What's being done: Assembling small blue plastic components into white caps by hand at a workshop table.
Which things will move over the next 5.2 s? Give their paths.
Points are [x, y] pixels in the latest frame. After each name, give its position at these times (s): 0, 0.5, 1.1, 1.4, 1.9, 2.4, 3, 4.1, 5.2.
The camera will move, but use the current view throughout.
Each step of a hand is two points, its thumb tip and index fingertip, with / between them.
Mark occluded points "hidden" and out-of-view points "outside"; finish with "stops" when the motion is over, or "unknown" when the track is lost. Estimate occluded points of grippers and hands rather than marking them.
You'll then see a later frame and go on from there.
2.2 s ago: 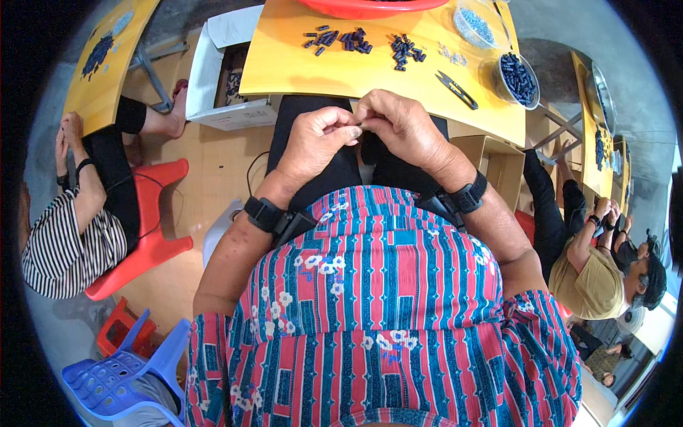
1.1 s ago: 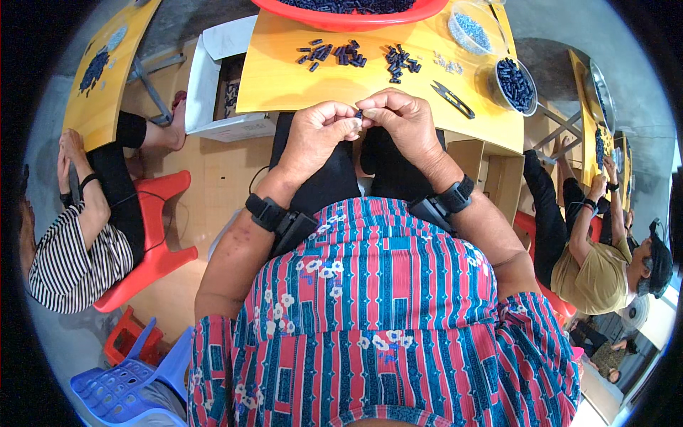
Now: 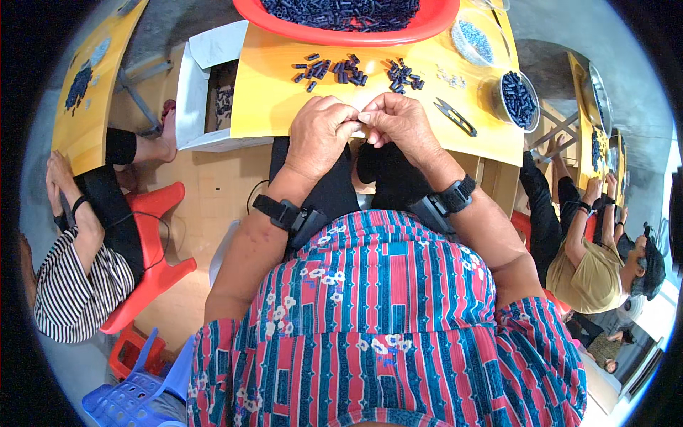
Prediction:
small dark blue plastic piece: hidden hidden [354, 119] [355, 124] [454, 85] hidden hidden hidden hidden
small dark blue plastic piece: hidden hidden hidden [395, 90] [395, 90] [395, 90] [399, 94] [373, 124] [369, 124]
left hand: [356, 124]/[351, 118] [356, 137]/[353, 130] [353, 126]/[349, 125] [356, 129]/[352, 131] [336, 145]/[337, 138] [329, 154]/[331, 148] [333, 152]/[333, 147] [351, 129]/[352, 121] [350, 119]/[354, 115]
right hand: [362, 112]/[365, 114] [357, 128]/[370, 132] [365, 121]/[350, 112] [364, 128]/[349, 118] [454, 88]/[452, 86] [514, 96]/[515, 88] [407, 99]/[404, 92] [374, 122]/[373, 118] [372, 115]/[363, 112]

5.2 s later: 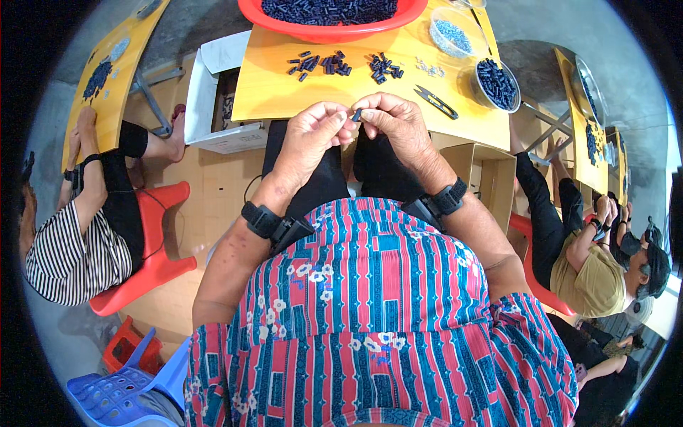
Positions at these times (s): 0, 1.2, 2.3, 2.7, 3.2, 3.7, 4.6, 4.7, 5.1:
small dark blue plastic piece: [356, 115] [346, 136] [341, 126] [347, 133] [347, 133] [346, 136] [341, 133] stops
left hand: [341, 117]/[346, 114] [338, 149]/[338, 141] [336, 138]/[336, 136] [346, 140]/[343, 142] [350, 138]/[348, 141] [346, 136]/[348, 139] [338, 135]/[339, 137] [338, 135]/[338, 135] [334, 145]/[332, 139]
right hand: [363, 112]/[354, 110] [425, 71]/[420, 69] [392, 91]/[390, 88] [361, 127]/[358, 118] [359, 139]/[360, 125] [359, 138]/[358, 128] [354, 133]/[341, 127] [357, 134]/[342, 126] [373, 129]/[366, 121]

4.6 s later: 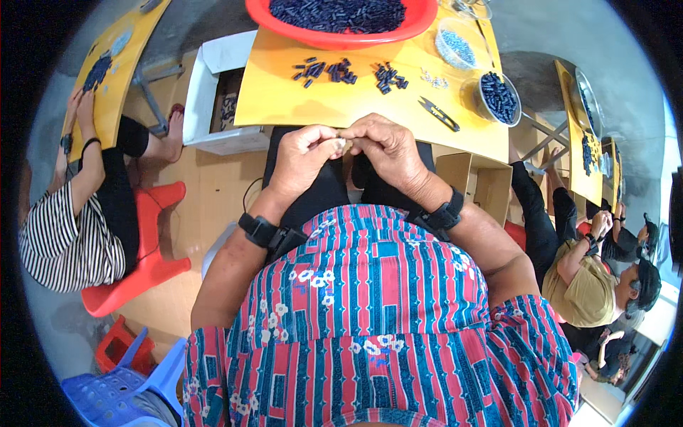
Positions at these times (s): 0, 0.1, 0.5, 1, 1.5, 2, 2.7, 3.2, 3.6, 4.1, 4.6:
small dark blue plastic piece: [344, 144] [343, 144] [339, 145] [337, 158] [336, 159] [337, 158] [338, 148] [338, 148] [338, 148] [337, 143] [337, 139]
small dark blue plastic sleeve: hidden hidden hidden hidden hidden hidden hidden [400, 103] [400, 102] [394, 104] [386, 107]
left hand: [341, 144]/[341, 145] [340, 143]/[340, 143] [336, 153]/[334, 147] [334, 164]/[333, 156] [334, 164]/[334, 157] [335, 165]/[334, 157] [335, 155]/[333, 148] unknown
right hand: [357, 141]/[344, 135] [359, 143]/[345, 134] [375, 138]/[369, 130] [410, 101]/[408, 95] [411, 102]/[408, 97] [408, 103]/[407, 100] [406, 100]/[409, 99] [412, 105]/[410, 101] [406, 106]/[404, 103] [403, 109]/[405, 108] [392, 113]/[385, 103]

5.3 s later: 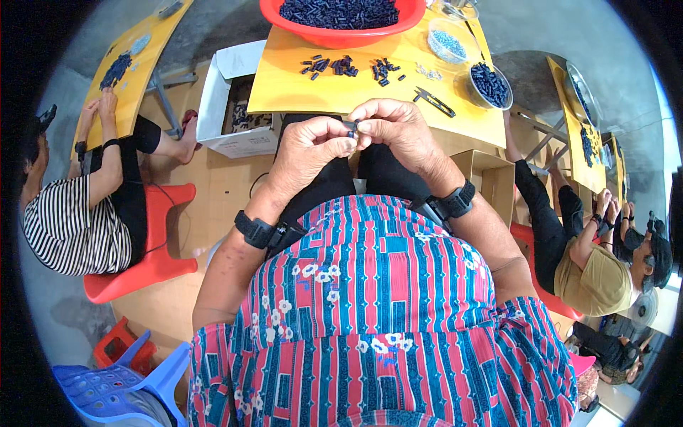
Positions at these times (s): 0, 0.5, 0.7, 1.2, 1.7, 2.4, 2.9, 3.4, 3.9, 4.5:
small dark blue plastic piece: [351, 135] [354, 140] [356, 140] [355, 137] [351, 133] [358, 118] [362, 127] hidden hidden hidden
left hand: [350, 142]/[351, 138] [354, 146]/[353, 145] [354, 147]/[353, 146] [354, 145]/[353, 147] [351, 138]/[349, 140] [353, 125]/[350, 123] [354, 130]/[352, 127] [355, 140]/[353, 136] [358, 141]/[356, 137] [357, 130]/[351, 125]
right hand: [362, 126]/[352, 118] [363, 131]/[353, 126] [364, 132]/[354, 126] [362, 130]/[351, 126] [362, 132]/[347, 125] [368, 116]/[362, 111] [364, 118]/[365, 123] [359, 132]/[364, 135] [358, 136]/[365, 137] [363, 123]/[363, 121]

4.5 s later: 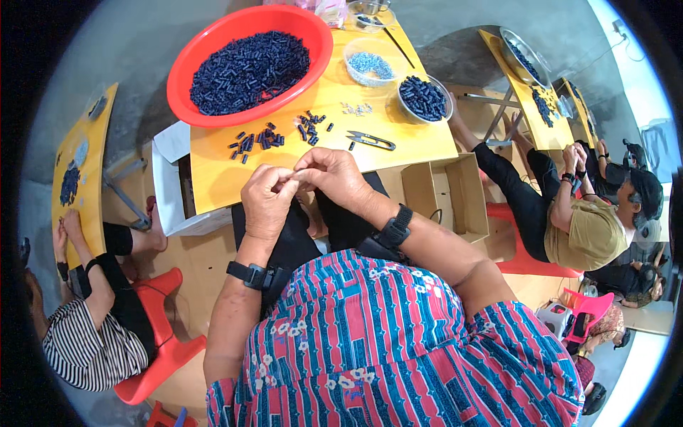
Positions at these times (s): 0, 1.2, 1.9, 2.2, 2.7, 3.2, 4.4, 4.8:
small dark blue plastic piece: [351, 146] [351, 147] [316, 166] [288, 188] [283, 195] hidden [287, 214] [289, 214]
left hand: [296, 181]/[289, 178] [285, 216]/[282, 210] [288, 207]/[287, 203] [291, 197]/[288, 190] [287, 198]/[284, 190] [290, 207]/[291, 202] [291, 220]/[287, 214] [291, 222]/[289, 217]
right hand: [299, 173]/[299, 170] [359, 146]/[354, 144] [324, 164]/[323, 159] [299, 188]/[296, 182] [293, 191]/[291, 189] [294, 201]/[285, 200] [340, 115]/[338, 110] [323, 110]/[321, 107]

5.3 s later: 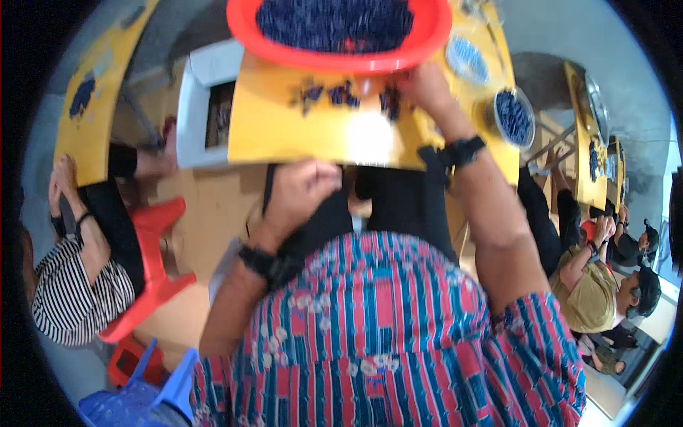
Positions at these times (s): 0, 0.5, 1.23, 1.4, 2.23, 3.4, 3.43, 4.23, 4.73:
small dark blue plastic piece: [330, 179] [325, 177] [323, 175] [323, 175] [323, 175] [347, 151] [349, 153] [355, 162] [355, 163]
left hand: [329, 184]/[327, 177] [323, 184]/[324, 177] [321, 182]/[321, 175] [321, 181]/[321, 175] [322, 182]/[320, 176] [345, 159]/[348, 154] [347, 161]/[349, 155] [355, 171]/[352, 166] [355, 169]/[354, 170]
right hand: [387, 78]/[386, 67] [413, 73]/[412, 67] [449, 110]/[447, 105] [446, 110]/[444, 106] [445, 109]/[443, 110] [363, 146]/[357, 146] [363, 148]/[357, 148] [366, 159]/[367, 150] [367, 172]/[369, 160]

